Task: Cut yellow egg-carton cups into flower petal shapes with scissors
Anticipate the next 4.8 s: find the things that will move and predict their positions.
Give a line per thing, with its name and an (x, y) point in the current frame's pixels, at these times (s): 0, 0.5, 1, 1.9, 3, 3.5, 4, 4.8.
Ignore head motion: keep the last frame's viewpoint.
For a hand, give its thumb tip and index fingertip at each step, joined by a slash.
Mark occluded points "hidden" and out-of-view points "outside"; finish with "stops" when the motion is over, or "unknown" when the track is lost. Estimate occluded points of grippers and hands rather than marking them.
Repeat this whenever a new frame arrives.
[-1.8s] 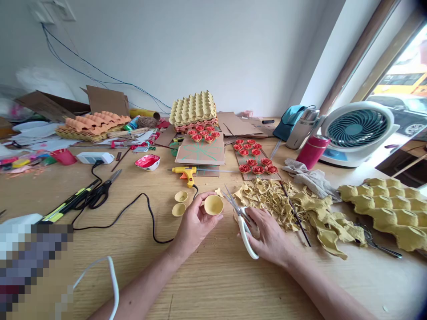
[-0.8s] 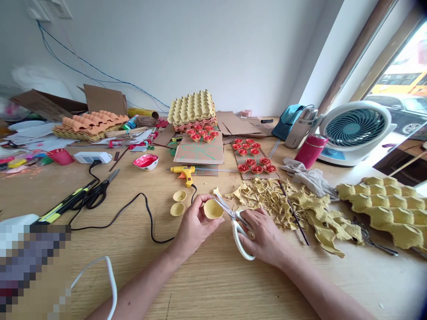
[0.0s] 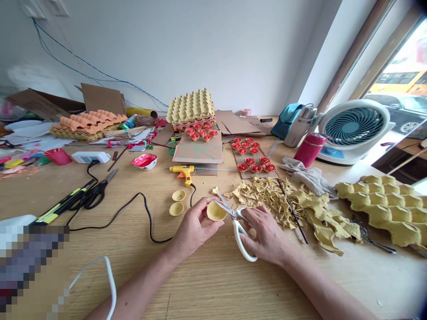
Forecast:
white-handled scissors: (238, 222) (240, 220) (240, 220) (239, 221) (243, 219) stops
yellow egg-carton cup: (216, 211) (215, 209) (212, 207) (211, 208) (204, 204) (211, 207) (211, 204) (211, 200)
left hand: (223, 221)/(222, 202) (220, 220)/(222, 200) (222, 217)/(217, 197) (221, 217)/(219, 201) (209, 204)/(213, 199) (218, 215)/(218, 196) (217, 214)/(214, 193) (217, 211)/(213, 192)
right hand: (238, 231)/(246, 231) (241, 227)/(249, 232) (241, 228)/(247, 231) (240, 228)/(250, 232) (239, 226)/(242, 235) (241, 223)/(243, 235) (236, 225)/(243, 235) (238, 226)/(242, 234)

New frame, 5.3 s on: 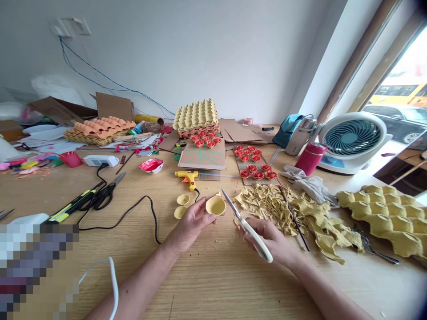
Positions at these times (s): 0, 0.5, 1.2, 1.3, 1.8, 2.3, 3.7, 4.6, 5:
white-handled scissors: (247, 226) (249, 221) (247, 222) (246, 222) (245, 224) (246, 224) (242, 226) (236, 232) (237, 233)
yellow egg-carton cup: (216, 206) (219, 209) (167, 197) (164, 206) (168, 211) (168, 211) (175, 207) (208, 214) (212, 220)
left hand: (217, 214)/(219, 198) (222, 217)/(222, 200) (175, 202)/(170, 191) (169, 211)/(167, 199) (168, 218)/(168, 203) (168, 217)/(171, 203) (182, 214)/(179, 200) (215, 223)/(210, 206) (219, 230)/(215, 213)
right hand: (243, 233)/(244, 242) (243, 227)/(246, 234) (242, 230)/(246, 237) (241, 231)/(246, 239) (241, 232)/(247, 241) (241, 234)/(246, 242) (238, 233)/(241, 241) (236, 239)/(243, 241) (238, 240)/(240, 238)

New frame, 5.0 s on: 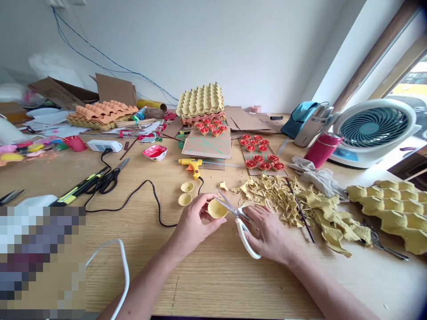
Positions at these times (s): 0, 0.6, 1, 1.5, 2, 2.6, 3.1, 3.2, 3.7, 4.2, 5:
left hand: (223, 219)/(220, 201) (224, 219)/(214, 202) (225, 220)/(214, 202) (225, 219)/(216, 201) (224, 221)/(221, 204) (223, 220)/(218, 203) (223, 219)/(221, 203) (223, 218)/(221, 200) (225, 220)/(220, 206) (219, 214)/(220, 200) (214, 211)/(220, 199)
right hand: (242, 229)/(244, 227) (237, 230)/(241, 223) (238, 231)/(245, 228) (241, 230)/(250, 231) (242, 230)/(251, 232) (243, 229)/(250, 229) (244, 230)/(254, 233) (244, 230)/(254, 233) (244, 229)/(252, 230) (245, 230)/(256, 233) (245, 231)/(255, 234)

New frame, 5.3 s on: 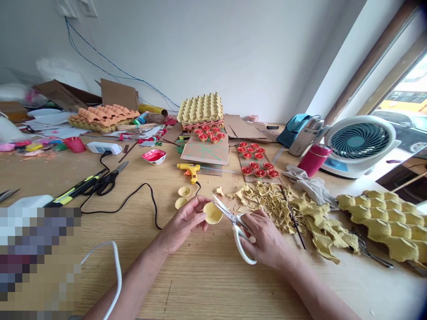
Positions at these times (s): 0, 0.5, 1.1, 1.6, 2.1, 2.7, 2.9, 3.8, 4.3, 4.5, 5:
white-handled scissors: (238, 227) (238, 228) (237, 228) (237, 229) (238, 230) (248, 221) (249, 222) (251, 222) (251, 223) (250, 222) (240, 228)
left hand: (208, 212)/(214, 203) (206, 210)/(214, 205) (209, 212)/(216, 209) (207, 212)/(215, 208) (206, 210)/(214, 209) (217, 225)/(215, 207) (218, 228)/(217, 210) (218, 223)/(214, 206) (221, 230)/(221, 213) (220, 228)/(219, 206) (220, 223)/(219, 207)
right hand: (238, 234)/(247, 237) (239, 237)/(248, 241) (237, 238)/(245, 239) (237, 238)/(246, 239) (238, 239)/(248, 243) (244, 224)/(245, 238) (247, 227)/(246, 239) (253, 223)/(244, 237) (255, 218)/(243, 239) (249, 224)/(243, 236) (241, 236)/(246, 236)

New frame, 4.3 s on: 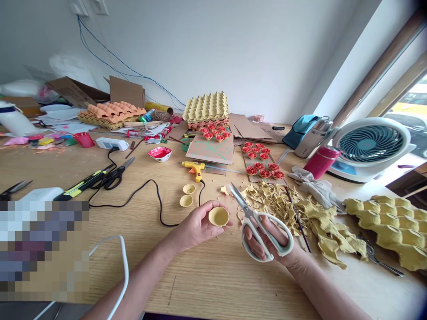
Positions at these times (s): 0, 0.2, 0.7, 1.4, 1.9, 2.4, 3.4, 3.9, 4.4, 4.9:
white-handled scissors: (257, 223) (255, 222) (244, 228) (244, 228) (245, 223) (247, 222) (244, 226) (244, 227) (248, 219) (248, 218)
yellow egg-carton cup: (218, 216) (219, 214) (218, 211) (221, 213) (218, 210) (213, 210) (221, 216) (223, 220) (213, 205) (181, 189)
left hand: (226, 229)/(226, 212) (225, 227)/(224, 205) (225, 222)/(223, 205) (226, 223)/(227, 210) (224, 222)/(225, 204) (224, 220)/(219, 204) (225, 229)/(226, 210) (226, 233)/(228, 215) (217, 215)/(214, 195) (186, 195)/(183, 184)
right hand: (261, 218)/(248, 239) (254, 224)/(247, 236) (245, 236)/(250, 236) (244, 236)/(253, 238) (245, 228)/(255, 235) (245, 227)/(251, 233) (245, 235)/(251, 235) (245, 236)/(255, 238) (248, 224)/(258, 231) (249, 225)/(257, 231)

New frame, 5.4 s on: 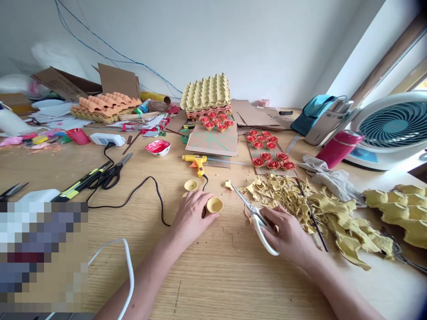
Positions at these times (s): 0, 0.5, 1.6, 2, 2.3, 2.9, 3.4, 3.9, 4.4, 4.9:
white-handled scissors: (256, 219) (262, 215) (261, 215) (262, 214) (262, 216) (261, 215) (261, 200) (265, 201) (262, 203) (266, 201)
yellow egg-carton cup: (214, 205) (216, 205) (216, 205) (216, 205) (216, 205) (217, 208) (242, 222) (244, 218) (243, 219) (247, 218)
small yellow egg-carton cup: (191, 186) (191, 186) (201, 184) (214, 202) (216, 205) (216, 206) (241, 222) (243, 218) (241, 218) (246, 218)
left hand: (215, 213)/(216, 198) (184, 196)/(186, 188) (199, 187)/(205, 172) (211, 208)/(222, 198) (213, 211)/(223, 199) (215, 213)/(224, 202) (241, 235)/(250, 217) (249, 234)/(249, 209) (249, 233)/(247, 212) (242, 215)/(251, 206)
right hand: (256, 224)/(267, 232) (260, 221)/(270, 230) (259, 221)/(272, 230) (261, 221)/(272, 229) (261, 223)/(271, 230) (260, 224)/(272, 231) (249, 220)/(253, 213) (251, 224)/(254, 213) (249, 226)/(252, 216) (255, 220)/(255, 211)

